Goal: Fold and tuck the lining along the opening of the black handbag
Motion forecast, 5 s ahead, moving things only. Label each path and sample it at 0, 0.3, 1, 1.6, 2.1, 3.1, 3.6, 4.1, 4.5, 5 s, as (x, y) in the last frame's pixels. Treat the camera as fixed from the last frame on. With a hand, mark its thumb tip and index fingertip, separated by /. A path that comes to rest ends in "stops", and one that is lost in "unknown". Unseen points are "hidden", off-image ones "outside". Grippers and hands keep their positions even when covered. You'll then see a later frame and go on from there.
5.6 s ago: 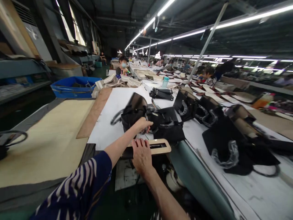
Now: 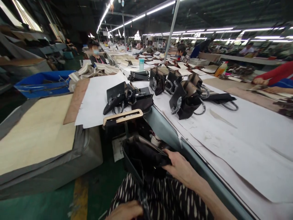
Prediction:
black handbag with gold clasp: (144, 162) (145, 162) (148, 157) (154, 167) (154, 161) (157, 156) (159, 156) (162, 158) (162, 162) (161, 163)
right hand: (163, 161)/(161, 159) (165, 170)/(158, 156) (162, 158)/(164, 156) (171, 163)/(173, 165) (168, 159)/(172, 164) (172, 157)/(172, 160) (172, 157)/(172, 160) (180, 156)/(180, 160) stops

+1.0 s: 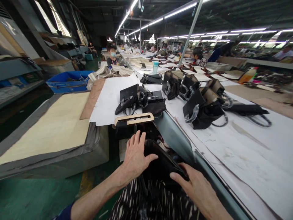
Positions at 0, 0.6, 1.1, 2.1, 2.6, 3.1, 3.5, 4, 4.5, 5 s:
black handbag with gold clasp: (158, 166) (165, 180) (165, 173) (169, 168) (170, 168) (174, 172) (174, 176) stops
left hand: (152, 155)/(144, 133) (134, 165)/(141, 144) (143, 154)/(152, 147) (151, 152)/(156, 149) (154, 149)/(158, 144) (157, 150)/(165, 152) (156, 157)/(167, 153) (165, 159)/(160, 158) (161, 151)/(159, 152) (161, 151)/(159, 153)
right hand: (174, 171)/(176, 168) (186, 180)/(187, 182) (182, 174)/(185, 180) (186, 173)/(185, 176) (186, 173)/(185, 176) (196, 173)/(195, 178) (196, 174)/(195, 180) (196, 174)/(197, 181) (195, 169)/(196, 177) (192, 166)/(189, 168)

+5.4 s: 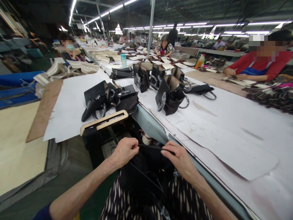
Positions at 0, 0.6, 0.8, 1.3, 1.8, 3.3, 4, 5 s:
black handbag with gold clasp: (146, 170) (147, 170) (147, 170) (146, 168) (143, 173) (139, 202) (142, 193) (141, 194)
left hand: (135, 148)/(134, 152) (135, 151)/(133, 153) (136, 149)/(135, 151) (137, 148)/(135, 150) (138, 149)/(136, 152) (123, 179)/(138, 159) (133, 159)/(132, 162) (133, 157)/(139, 152)
right hand: (163, 151)/(162, 156) (162, 151)/(161, 156) (162, 150)/(162, 156) (160, 149)/(161, 155) (147, 149)/(149, 152) (146, 169)/(147, 170) (145, 164)/(146, 167) (141, 163)/(144, 161)

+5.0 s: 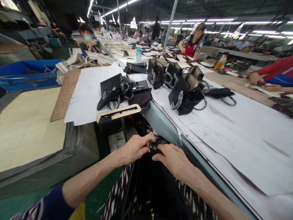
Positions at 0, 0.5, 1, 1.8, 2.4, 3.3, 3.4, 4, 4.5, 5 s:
black handbag with gold clasp: (155, 185) (153, 186) (153, 186) (138, 153) (149, 183) (150, 183) (150, 183) (151, 183) (156, 187) (156, 189)
left hand: (148, 149)/(154, 146) (147, 150)/(153, 146) (147, 150)/(154, 147) (124, 157)/(129, 142) (122, 166)/(132, 161) (132, 153)/(136, 157) (133, 153)/(136, 157) (133, 152)/(141, 155) (135, 158)/(146, 159) (147, 160)/(150, 160)
right hand: (155, 156)/(157, 155) (158, 158)/(154, 159) (154, 155)/(154, 156) (154, 135)/(155, 137) (171, 169)/(175, 177) (171, 169)/(177, 177) (171, 169)/(177, 177) (170, 170)/(173, 178) (171, 170)/(177, 180) (172, 169)/(174, 178)

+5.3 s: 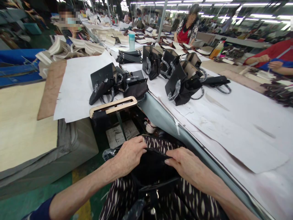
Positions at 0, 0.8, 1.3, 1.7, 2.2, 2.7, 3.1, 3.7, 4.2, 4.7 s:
black handbag with gold clasp: (155, 180) (156, 182) (155, 183) (148, 171) (146, 169) (142, 169) (139, 170) (142, 177) (142, 178) (151, 175)
left hand: (145, 150)/(149, 152) (156, 156)/(158, 158) (156, 155)/(155, 160) (140, 150)/(144, 147) (138, 147)/(142, 147) (124, 151)/(128, 148) (127, 148)/(128, 152) (132, 151)/(133, 155) (130, 153)/(131, 158) (140, 143)/(144, 142)
right hand: (169, 159)/(170, 167) (165, 159)/(164, 161) (159, 156)/(162, 162) (161, 152)/(166, 158) (158, 151)/(153, 149) (155, 148)/(159, 154) (143, 146)/(146, 152) (139, 153)/(141, 157) (141, 154)/(148, 161) (150, 153)/(151, 156)

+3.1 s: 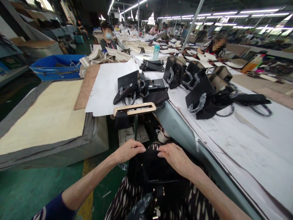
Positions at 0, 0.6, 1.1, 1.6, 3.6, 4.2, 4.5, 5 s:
black handbag with gold clasp: (155, 177) (157, 184) (157, 186) (170, 185) (166, 165) (170, 166) (171, 165) (177, 163)
left hand: (145, 151)/(144, 156) (149, 156)/(150, 160) (148, 157)/(148, 162) (164, 149)/(166, 149) (146, 143)/(154, 141) (146, 144)/(158, 142) (155, 146)/(163, 146) (164, 145)/(163, 149)
right hand: (161, 154)/(163, 160) (156, 159)/(157, 164) (158, 161)/(165, 170) (169, 163)/(170, 165) unknown

